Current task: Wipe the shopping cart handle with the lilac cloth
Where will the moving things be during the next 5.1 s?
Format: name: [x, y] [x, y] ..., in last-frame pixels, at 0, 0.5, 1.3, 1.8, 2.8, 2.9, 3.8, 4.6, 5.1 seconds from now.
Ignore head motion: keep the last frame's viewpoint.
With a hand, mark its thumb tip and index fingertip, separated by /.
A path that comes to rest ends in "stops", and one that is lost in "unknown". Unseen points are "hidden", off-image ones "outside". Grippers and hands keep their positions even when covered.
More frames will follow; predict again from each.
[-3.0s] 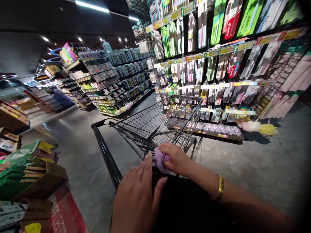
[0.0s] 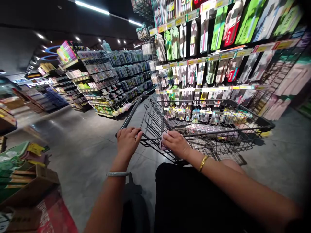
lilac cloth: [164, 140] [179, 142] [177, 145] [175, 135] [179, 140] [186, 142] [179, 135] [197, 133] [205, 133]
left hand: [141, 132]/[141, 129] [176, 127]/[176, 125] [171, 130]/[170, 135] [172, 133]/[169, 136] [171, 131]/[170, 137] [172, 132]/[170, 137] [174, 134]/[171, 138] [173, 135]/[173, 142] [173, 132]/[171, 141]
right hand: [167, 144]/[162, 142] [173, 153]/[172, 153] [175, 148]/[177, 146] [178, 137]/[174, 132] [182, 140]/[177, 139] [189, 138]/[183, 138] [180, 130]/[179, 127] [197, 130]/[195, 127] [205, 129]/[203, 127]

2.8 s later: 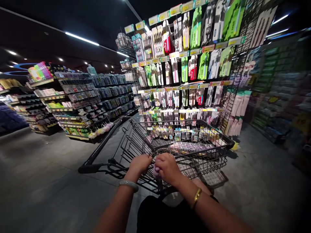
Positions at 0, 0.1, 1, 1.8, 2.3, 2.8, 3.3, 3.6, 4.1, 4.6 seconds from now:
lilac cloth: [157, 168] [165, 170] [158, 161] [176, 157] [183, 157] [186, 159] [180, 165] [180, 174] [169, 179] [176, 184]
black wire shopping cart: [168, 150] [168, 150] [174, 150] [172, 151] [173, 153] [171, 152] [171, 151] stops
left hand: [150, 158]/[149, 164] [150, 159]/[149, 165] [152, 160]/[150, 166] [152, 162]/[152, 170] [152, 159]/[150, 169] [172, 154]/[165, 163] [169, 154]/[165, 165] stops
right hand: [161, 168]/[156, 168] [167, 164]/[162, 165] [159, 155]/[158, 152] [176, 154]/[174, 151] [182, 153]/[181, 150] [186, 155]/[183, 151] [181, 168]/[178, 165] [182, 172]/[180, 170] [171, 178]/[167, 176] [179, 178]/[178, 177]

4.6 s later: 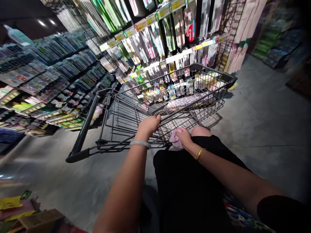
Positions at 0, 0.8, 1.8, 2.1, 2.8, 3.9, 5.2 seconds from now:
lilac cloth: [176, 139] [196, 115] [206, 107] [205, 107] [205, 113] [215, 111] [191, 114]
black wire shopping cart: [163, 110] [162, 112] [164, 108] [164, 107] [161, 109] [177, 99] [172, 102]
left hand: [160, 116]/[158, 128] [160, 114]/[156, 124] [198, 101]/[188, 109] [196, 101]/[186, 109] [189, 103]/[180, 113] [212, 98]/[199, 106] [210, 96]/[194, 104]
right hand: [177, 133]/[177, 133] [199, 110]/[201, 109] [210, 104]/[211, 103] [210, 106]/[210, 104] [210, 109]/[211, 107] [223, 107]/[223, 108] [194, 114]/[196, 111]

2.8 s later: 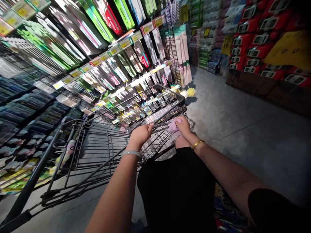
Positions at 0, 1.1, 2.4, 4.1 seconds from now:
lilac cloth: [174, 126] [183, 120] [164, 130] [164, 144]
black wire shopping cart: [129, 137] [143, 122] [140, 126] [137, 127]
left hand: [154, 124]/[151, 134] [174, 112]/[166, 122] [172, 111]/[162, 121] [152, 122]/[148, 133]
right hand: [177, 122]/[177, 120] [187, 116]/[188, 116] [166, 129]/[167, 125] [162, 144]/[161, 142]

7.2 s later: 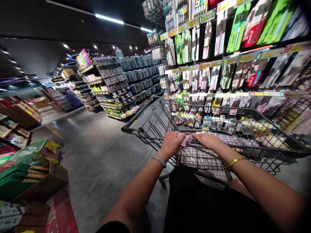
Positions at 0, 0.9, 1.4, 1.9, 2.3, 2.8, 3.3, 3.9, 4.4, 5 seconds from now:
lilac cloth: [186, 140] [172, 141] [171, 151] [170, 151] [176, 152] [180, 152] [184, 154] [181, 152] [176, 154] [171, 156]
left hand: [185, 141]/[185, 136] [171, 143]/[170, 139] [168, 152]/[169, 148] [170, 154]/[167, 149] [173, 149]/[169, 147] [175, 145]/[175, 145] [181, 147]/[180, 148] [179, 145]/[178, 144] unknown
right hand: [192, 133]/[196, 139] [173, 134]/[179, 140] [173, 134]/[179, 140] stops

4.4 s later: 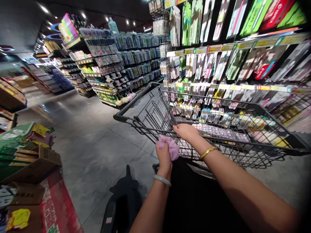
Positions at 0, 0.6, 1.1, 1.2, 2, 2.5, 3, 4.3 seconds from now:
lilac cloth: [173, 146] [167, 148] [165, 134] [165, 130] [174, 134] [177, 123] [196, 132] [225, 130]
black wire shopping cart: [205, 129] [205, 129] [204, 128] [204, 129] [207, 128] [206, 127] [207, 123] [202, 126]
right hand: [174, 126]/[177, 132] [173, 127]/[177, 132] [174, 126]/[177, 132] [174, 126]/[177, 132] [175, 126]/[177, 130] [172, 132]/[173, 115] [194, 137]/[192, 130] [235, 134]/[234, 134]

